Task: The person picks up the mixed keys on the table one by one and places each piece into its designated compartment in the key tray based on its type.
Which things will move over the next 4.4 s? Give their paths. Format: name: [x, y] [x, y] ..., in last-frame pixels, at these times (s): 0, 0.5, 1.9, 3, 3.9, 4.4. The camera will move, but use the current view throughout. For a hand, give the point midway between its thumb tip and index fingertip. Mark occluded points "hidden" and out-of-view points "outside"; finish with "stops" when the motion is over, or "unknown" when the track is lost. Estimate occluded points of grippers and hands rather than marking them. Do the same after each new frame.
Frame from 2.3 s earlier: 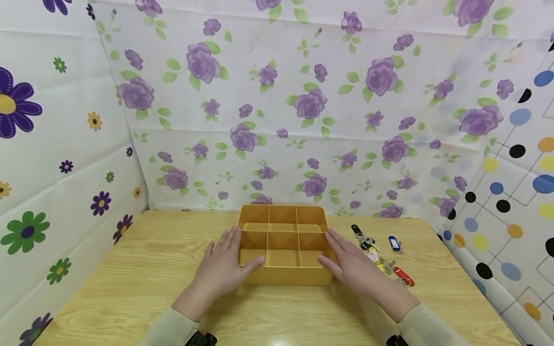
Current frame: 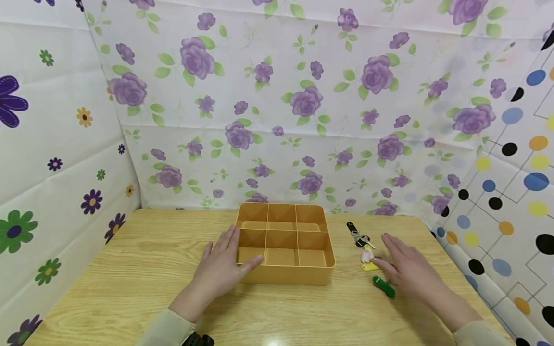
key with green tag: [383, 286] [383, 286] [383, 286] [380, 286] [379, 281] [376, 267]
right hand: [371, 245] [379, 255] [375, 286] [376, 287] [376, 280] [373, 268]

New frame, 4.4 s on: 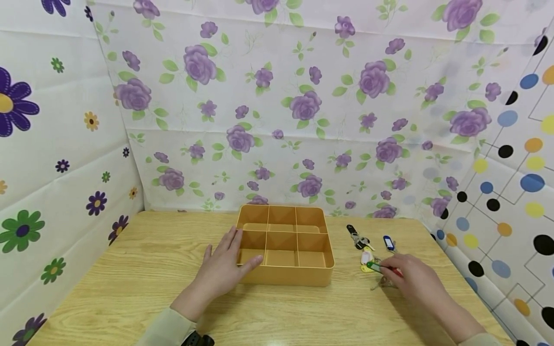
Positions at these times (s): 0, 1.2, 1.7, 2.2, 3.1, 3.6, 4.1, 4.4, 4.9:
key with green tag: [375, 267] [363, 246] [357, 237] [355, 226] [344, 211] [339, 206] [333, 209] [332, 211] [330, 213]
right hand: [372, 269] [359, 248] [353, 238] [349, 228] [338, 215] [332, 210] [326, 211] [326, 215] [324, 217]

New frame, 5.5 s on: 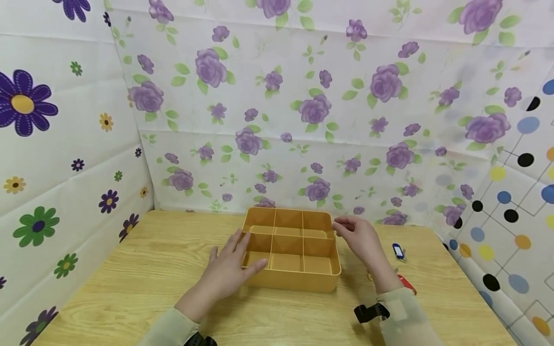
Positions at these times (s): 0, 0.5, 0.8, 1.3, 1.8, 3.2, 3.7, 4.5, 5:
right hand: [328, 220] [340, 224] [349, 225] [367, 229] [382, 238] [407, 270] [404, 282] [400, 286] [398, 285]

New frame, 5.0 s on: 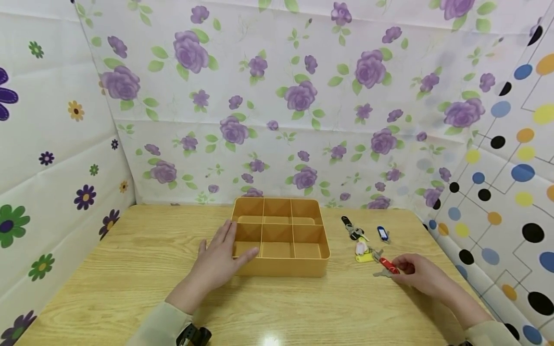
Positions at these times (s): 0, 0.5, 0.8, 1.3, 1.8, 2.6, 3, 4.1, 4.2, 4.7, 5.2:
key with red tag: [390, 266] [390, 267] [390, 268] [391, 266] [391, 260] [391, 262] [388, 263] [389, 258] [389, 256] [386, 250] [384, 241]
right hand: [383, 267] [382, 268] [383, 267] [384, 266] [386, 260] [387, 260] [384, 265] [387, 261] [387, 260] [386, 253] [382, 242]

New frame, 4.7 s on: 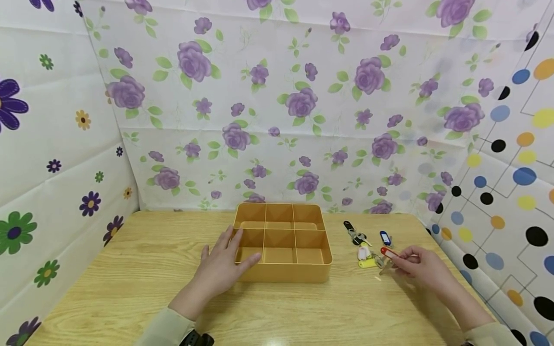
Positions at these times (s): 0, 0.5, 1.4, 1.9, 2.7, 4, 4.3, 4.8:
key with red tag: [389, 255] [386, 246] [368, 228] [363, 217] [342, 202] [293, 204] [288, 204] [284, 208]
right hand: [388, 257] [385, 247] [366, 228] [361, 215] [341, 202] [295, 203] [290, 204] [284, 207]

